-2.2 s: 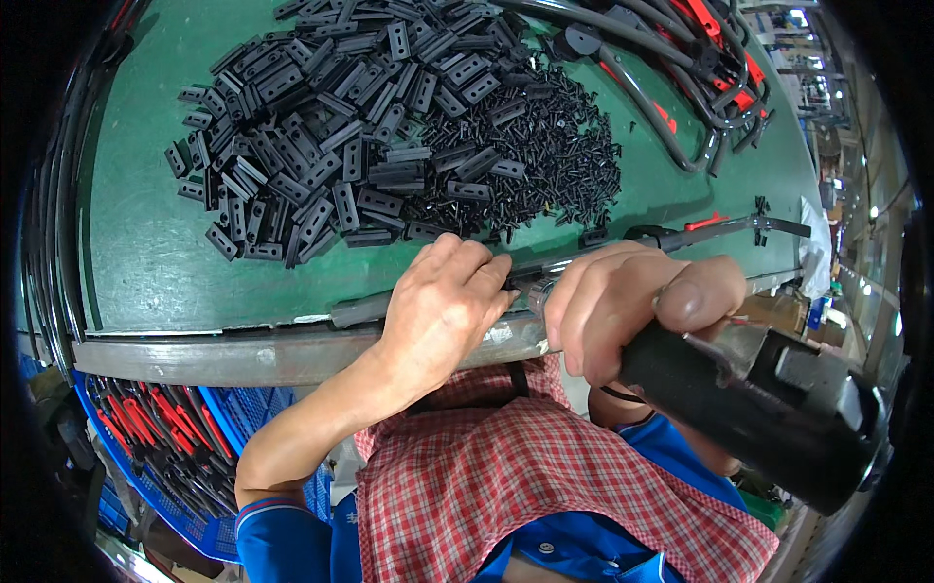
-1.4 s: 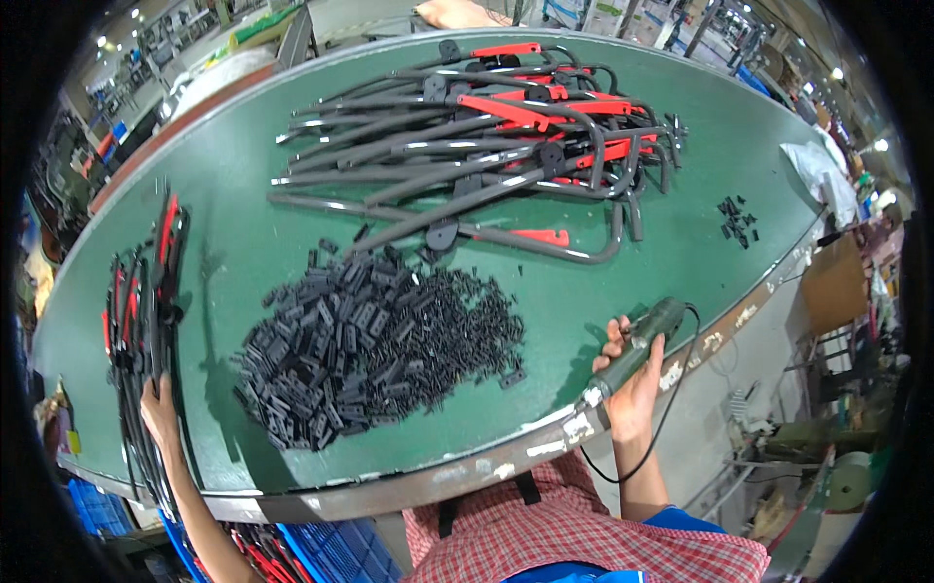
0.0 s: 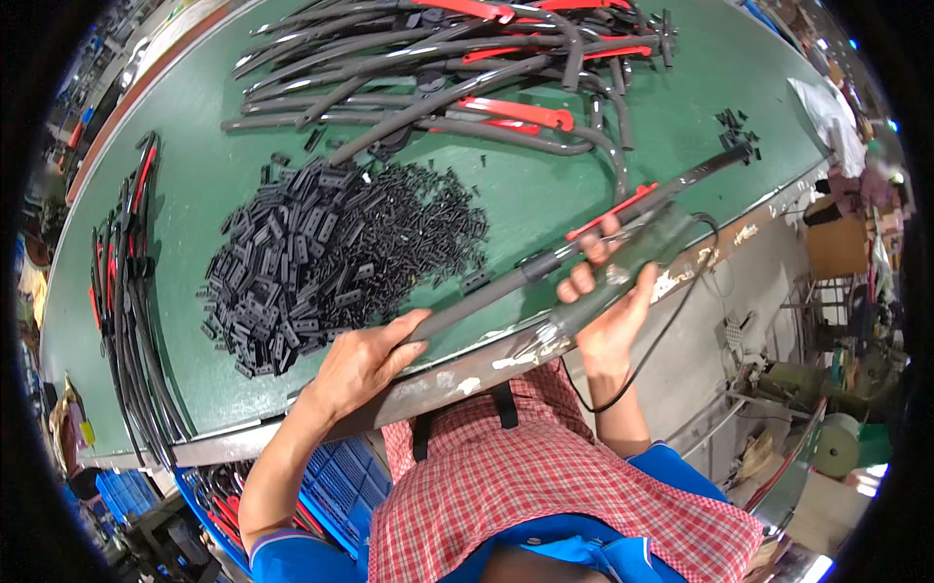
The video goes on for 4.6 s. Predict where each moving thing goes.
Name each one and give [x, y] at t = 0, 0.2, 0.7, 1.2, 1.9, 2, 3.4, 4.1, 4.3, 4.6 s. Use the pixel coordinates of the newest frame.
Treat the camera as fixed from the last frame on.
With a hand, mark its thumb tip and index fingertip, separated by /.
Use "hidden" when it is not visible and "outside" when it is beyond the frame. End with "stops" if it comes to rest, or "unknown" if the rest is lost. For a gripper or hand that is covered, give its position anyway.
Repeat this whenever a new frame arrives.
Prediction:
dark green electric screwdriver: [620, 274] [626, 275] [575, 274] [581, 222] [591, 216] [593, 209] [542, 256] [412, 382] [466, 318] [530, 271]
bent gray tube with red lever: [540, 265] [539, 257] [492, 260] [492, 260] [492, 260] [492, 260] [464, 298] [435, 330] [433, 328] [450, 305]
black plastic two-hole pad: hidden hidden hidden hidden hidden hidden [406, 346] [425, 340] [422, 338] [416, 337]
small black screw: hidden hidden hidden [413, 240] [440, 275] [435, 278] [438, 358] hidden hidden hidden
left hand: [420, 350]/[423, 312] [427, 342]/[429, 304] [430, 250]/[424, 232] [414, 247]/[405, 247] [426, 270]/[445, 256] [424, 271]/[443, 252] [414, 356]/[397, 337] [424, 356]/[411, 343] [425, 353]/[410, 341] [397, 330]/[382, 298]
right hand: [658, 263]/[607, 219] [664, 262]/[606, 215] [605, 264]/[553, 221] [656, 208]/[568, 142] [693, 226]/[603, 129] [681, 203]/[603, 147] [611, 218]/[525, 186] [382, 396]/[365, 298] [518, 306]/[401, 225] [602, 240]/[490, 209]

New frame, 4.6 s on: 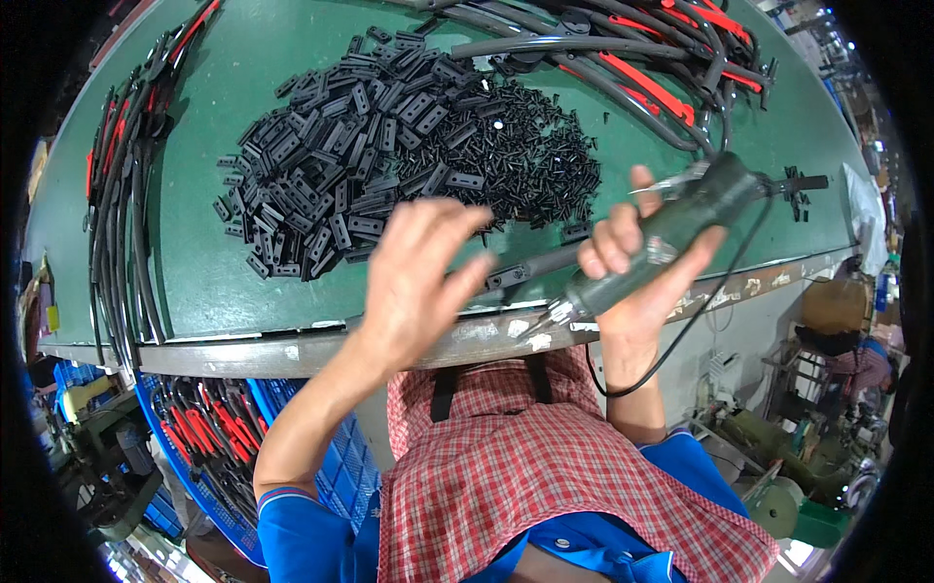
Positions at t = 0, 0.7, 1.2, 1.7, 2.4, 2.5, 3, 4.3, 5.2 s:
dark green electric screwdriver: [660, 240] [691, 216] [711, 215] [704, 251] [636, 231] [693, 234] [683, 263] [681, 294] [689, 256]
bent gray tube with red lever: [575, 252] [575, 252] [575, 252] [551, 258] [538, 262] [597, 237] [153, 105] [160, 71] [160, 71]
bent gray tube with red lever: [630, 45] [630, 45] [630, 45] [630, 45] [630, 45] [630, 45] [630, 45] [647, 215] [610, 222]
small black screw: hidden [487, 195] [499, 220] [482, 264] hidden hidden hidden hidden hidden
left hand: [487, 259]/[485, 217] [489, 200]/[491, 189] [485, 209]/[504, 205] [491, 301]/[488, 259] [496, 297]/[483, 276] [496, 298]/[487, 270] [145, 199]/[146, 218] [457, 287]/[468, 249] [523, 185]/[518, 168]
right hand: [729, 237]/[643, 165] [767, 234]/[686, 134] [813, 300]/[751, 101] [808, 338]/[718, 112] [723, 282]/[599, 153] [782, 260]/[710, 136] [723, 252]/[683, 212] [728, 304]/[669, 235] [746, 264]/[668, 181]

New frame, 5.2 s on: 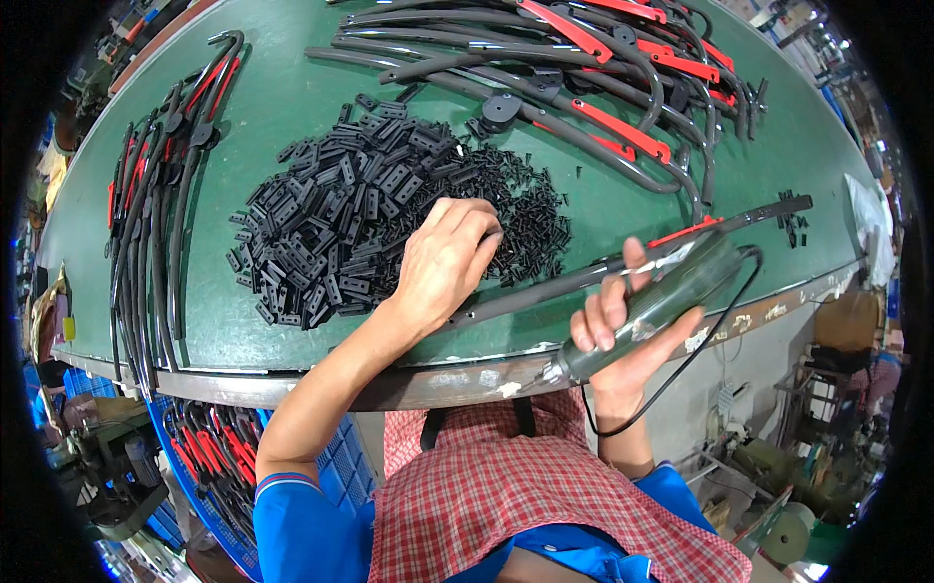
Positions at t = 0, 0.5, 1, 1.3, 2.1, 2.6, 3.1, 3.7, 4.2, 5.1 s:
dark green electric screwdriver: [649, 309] [671, 263] [692, 266] [702, 277] [645, 268] [630, 276] [629, 273] [626, 276] [609, 341] [601, 263]
bent gray tube with red lever: [610, 270] [610, 270] [610, 270] [610, 270] [610, 270] [610, 270] [610, 270] [554, 287] [528, 289] [512, 295]
small black screw: hidden hidden [517, 263] [522, 264] [496, 321] [482, 348] [479, 343] [483, 348] [431, 316] hidden
left hand: [495, 247]/[490, 232] [494, 235]/[484, 228] [506, 252]/[520, 248] [510, 254]/[525, 255] [457, 256]/[464, 239] [475, 141]/[461, 118] [471, 144]/[464, 125] [458, 323]/[455, 299] [461, 326]/[457, 301] [458, 321]/[448, 285]
right hand: [710, 313]/[629, 238] [754, 272]/[671, 173] [784, 342]/[739, 167] [791, 348]/[749, 175] [705, 264]/[657, 211] [684, 272]/[630, 222] [684, 266]/[627, 221] [690, 265]/[630, 220] [685, 454]/[623, 187] [688, 327]/[599, 156]

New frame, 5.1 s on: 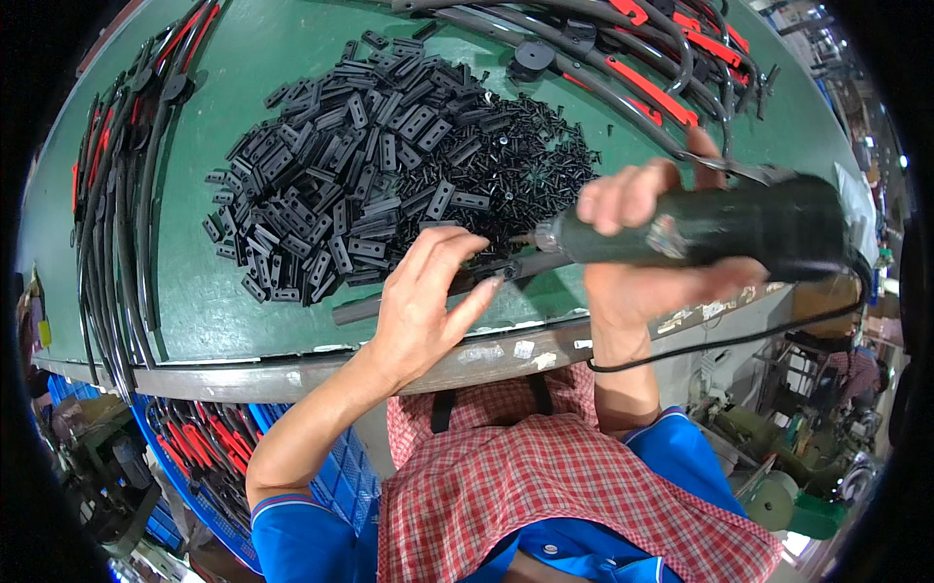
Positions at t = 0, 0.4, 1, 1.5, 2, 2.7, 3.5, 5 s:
dark green electric screwdriver: [686, 229] [690, 254] [690, 244] [697, 301] [641, 231] [687, 273] [684, 275] [641, 274]
bent gray tube with red lever: [562, 258] [537, 262] [561, 256] [558, 255] [537, 264] [112, 127] hidden hidden
bent gray tube with red lever: [533, 57] [533, 57] [533, 57] [533, 57] [533, 57] [533, 57] [539, 74] [604, 272]
left hand: [492, 287]/[483, 246] [486, 282]/[490, 256] [493, 302]/[509, 272] [480, 297]/[483, 258] [481, 299]/[483, 263] [104, 247]/[97, 244] [303, 22]/[312, 2] [519, 256]/[527, 224]
right hand: [768, 301]/[684, 118] [803, 327]/[729, 131] [796, 283]/[696, 125] [781, 401]/[717, 142] [725, 308]/[600, 116] [720, 274]/[688, 232] [721, 276]/[686, 234] [693, 270]/[611, 211]

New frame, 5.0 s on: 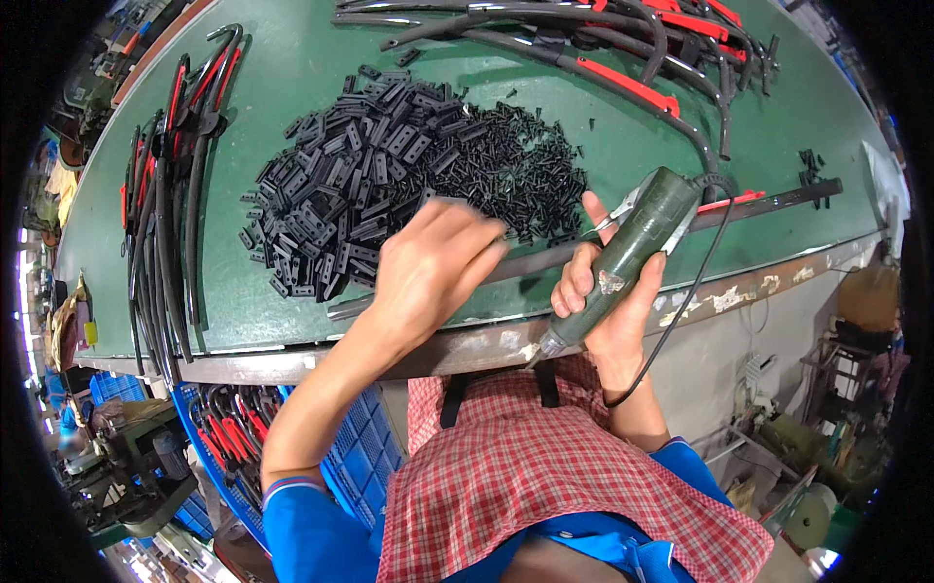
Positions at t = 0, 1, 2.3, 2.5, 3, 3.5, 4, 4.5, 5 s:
dark green electric screwdriver: [620, 259] [663, 194] [628, 233] [632, 230] [655, 239] [520, 323] [607, 239] [589, 251] [581, 249]
bent gray tube with red lever: [587, 249] [587, 249] [587, 249] [587, 249] [559, 259] [501, 282] [534, 268] [492, 277] [490, 280]
black plastic two-hole pad: hidden hidden hidden [348, 204] [469, 292] stops
small black screw: hidden [489, 243] [482, 323] [481, 321] [475, 308] hidden hidden hidden hidden
left hand: [497, 250]/[500, 219] [475, 234]/[487, 215] [368, 203]/[352, 195] [363, 207]/[348, 195] [459, 310]/[453, 284] [464, 309]/[455, 288] [464, 308]/[458, 285] [458, 293]/[455, 266] [454, 294]/[459, 274]
right hand: [673, 250]/[588, 201] [789, 249]/[683, 70] [706, 221]/[631, 160] [705, 217]/[626, 159] [746, 249]/[649, 147] [569, 458]/[464, 213] [705, 311]/[578, 110] [730, 336]/[593, 105] [717, 330]/[570, 102]

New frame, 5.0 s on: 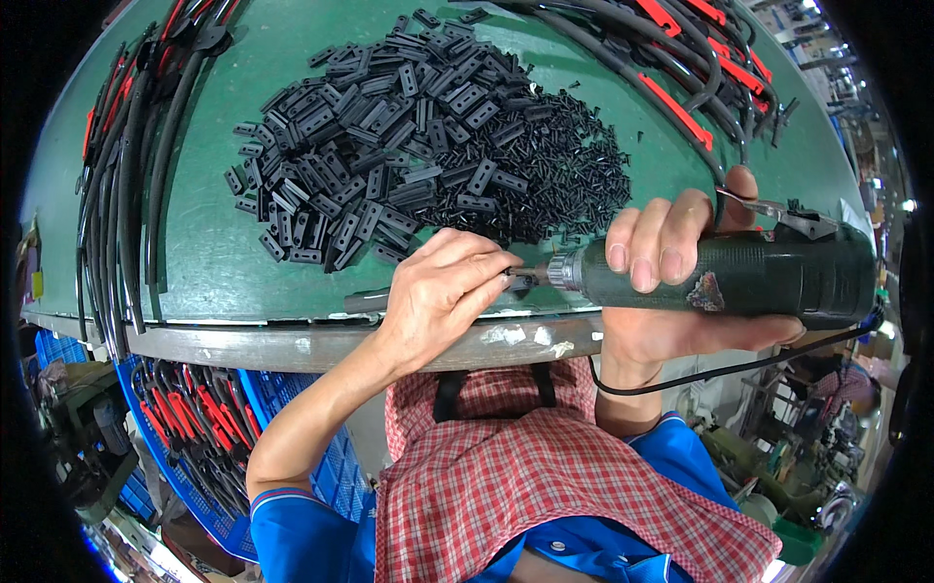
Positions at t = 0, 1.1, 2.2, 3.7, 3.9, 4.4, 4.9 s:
dark green electric screwdriver: [712, 271] [721, 288] [737, 336] [702, 292] [701, 289] [693, 296] [710, 292]
bent gray tube with red lever: [546, 274] [574, 267] [678, 247] [202, 39] [182, 54] [203, 32] [203, 32]
bent gray tube with red lever: hidden hidden hidden outside outside outside [675, 103]
left hand: [498, 282]/[508, 262] [500, 296]/[498, 263] [459, 296]/[492, 266] [181, 91]/[157, 65] [160, 101]/[133, 87] outside [463, 152]/[459, 117]
right hand: [796, 350]/[741, 150] [801, 365]/[740, 160] [774, 356]/[752, 289] [736, 289]/[712, 257] [729, 292]/[707, 252] [721, 303]/[700, 260] [738, 299]/[713, 251]

